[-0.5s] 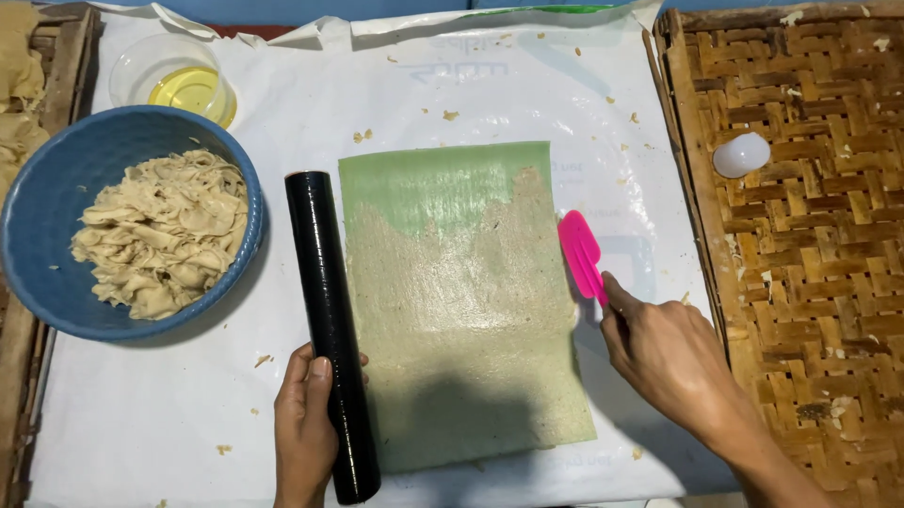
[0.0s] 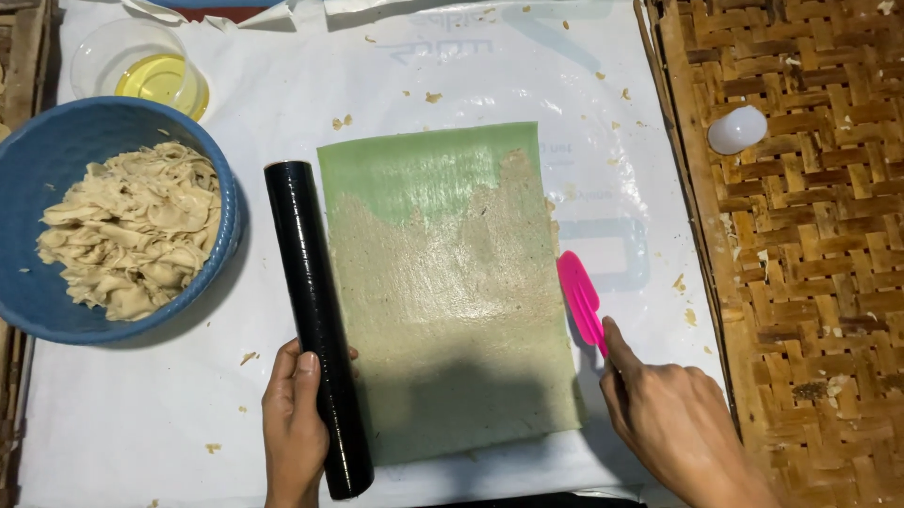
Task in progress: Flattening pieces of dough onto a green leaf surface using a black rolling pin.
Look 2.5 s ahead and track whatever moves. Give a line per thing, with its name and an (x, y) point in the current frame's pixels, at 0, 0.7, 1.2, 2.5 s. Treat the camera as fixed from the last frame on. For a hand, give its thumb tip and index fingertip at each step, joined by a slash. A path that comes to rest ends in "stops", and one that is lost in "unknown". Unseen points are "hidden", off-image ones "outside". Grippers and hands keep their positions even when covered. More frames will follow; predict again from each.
pink spatula: (582, 302) (609, 359) (593, 315) (534, 220)
right hand: (613, 372)/(620, 322) (655, 423)/(640, 383) (621, 369)/(611, 349) (579, 271)/(576, 245)

